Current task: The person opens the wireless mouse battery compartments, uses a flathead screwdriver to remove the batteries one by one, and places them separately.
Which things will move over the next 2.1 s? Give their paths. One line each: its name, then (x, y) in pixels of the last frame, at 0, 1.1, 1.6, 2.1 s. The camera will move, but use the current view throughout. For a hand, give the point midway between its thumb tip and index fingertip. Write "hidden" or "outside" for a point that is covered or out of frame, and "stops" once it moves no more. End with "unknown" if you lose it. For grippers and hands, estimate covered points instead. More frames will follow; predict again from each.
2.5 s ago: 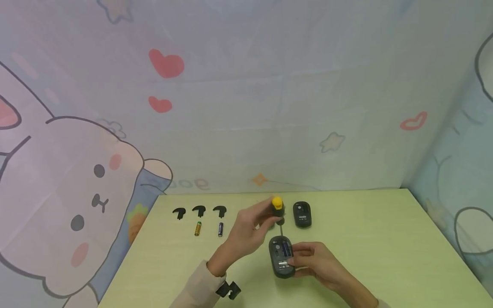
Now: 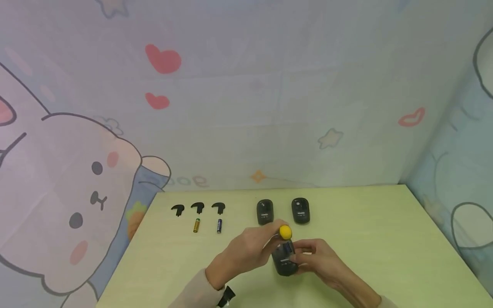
black and yellow screwdriver: (286, 235) (269, 215) (280, 223) (279, 221)
left hand: (282, 230) (265, 203) (276, 213) (274, 208)

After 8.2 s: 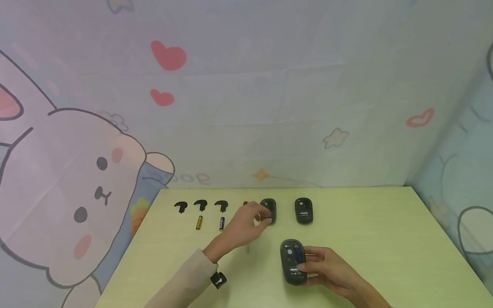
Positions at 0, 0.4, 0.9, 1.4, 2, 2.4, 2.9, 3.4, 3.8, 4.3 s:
left hand: (268, 215) (284, 230) (288, 239) (290, 244) (290, 245) (291, 244) (294, 243) (297, 247) (295, 245) (286, 233)

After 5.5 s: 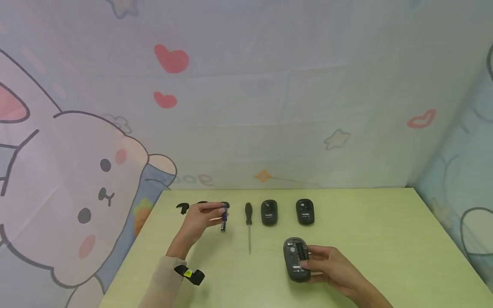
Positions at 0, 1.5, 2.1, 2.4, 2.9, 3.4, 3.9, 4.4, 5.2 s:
black wireless mouse: (297, 259) (298, 259) (297, 259) (297, 259) (298, 258) (299, 258) (299, 257) (302, 257) (315, 257)
dark blue battery: (224, 217) (177, 225) (180, 224) (179, 224) (179, 223) (185, 223) stops
left hand: (224, 205) (181, 216) (184, 217) (184, 216) (183, 215) (181, 204) (234, 215) (278, 239) (303, 248)
right hand: (295, 249) (295, 247) (294, 247) (295, 247) (296, 246) (296, 247) (298, 246) (300, 245) (313, 248)

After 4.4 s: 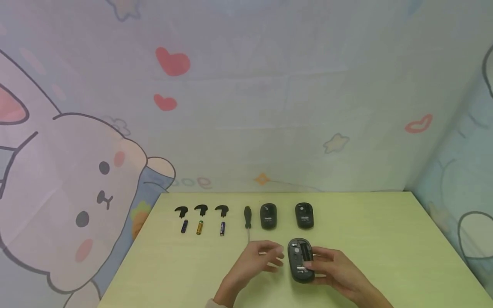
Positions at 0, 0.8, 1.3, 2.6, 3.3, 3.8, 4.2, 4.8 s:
black wireless mouse: (301, 260) (314, 261) (337, 243) (343, 215) stops
left hand: (278, 242) (303, 251) (323, 235) (329, 210) (330, 210) (330, 211) (329, 207) (303, 201)
right hand: (299, 249) (313, 251) (334, 237) (344, 212) (344, 211) (344, 211) (348, 207) (364, 189)

